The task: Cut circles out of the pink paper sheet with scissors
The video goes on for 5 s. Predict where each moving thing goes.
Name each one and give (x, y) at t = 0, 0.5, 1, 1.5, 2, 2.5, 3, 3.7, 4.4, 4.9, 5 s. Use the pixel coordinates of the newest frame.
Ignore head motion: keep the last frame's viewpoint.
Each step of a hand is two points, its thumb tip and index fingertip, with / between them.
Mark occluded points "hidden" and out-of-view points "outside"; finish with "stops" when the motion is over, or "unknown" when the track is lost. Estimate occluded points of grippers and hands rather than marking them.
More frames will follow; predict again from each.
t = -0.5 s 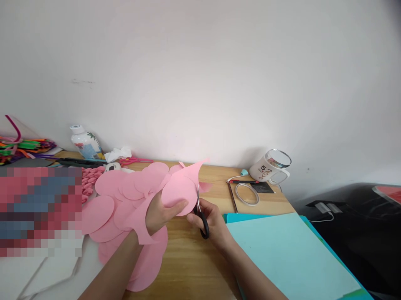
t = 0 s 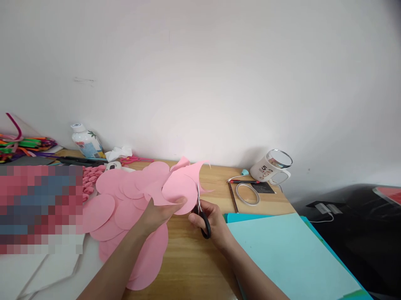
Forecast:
left hand: (189, 200)/(185, 186) (189, 196)/(187, 192) (189, 197)/(189, 192) (190, 197)/(190, 192) (189, 198)/(188, 190) (188, 199)/(188, 190) (187, 196)/(186, 192) (189, 205)/(187, 202) (190, 202)/(187, 202) (188, 203)/(187, 199) (188, 202)/(186, 198)

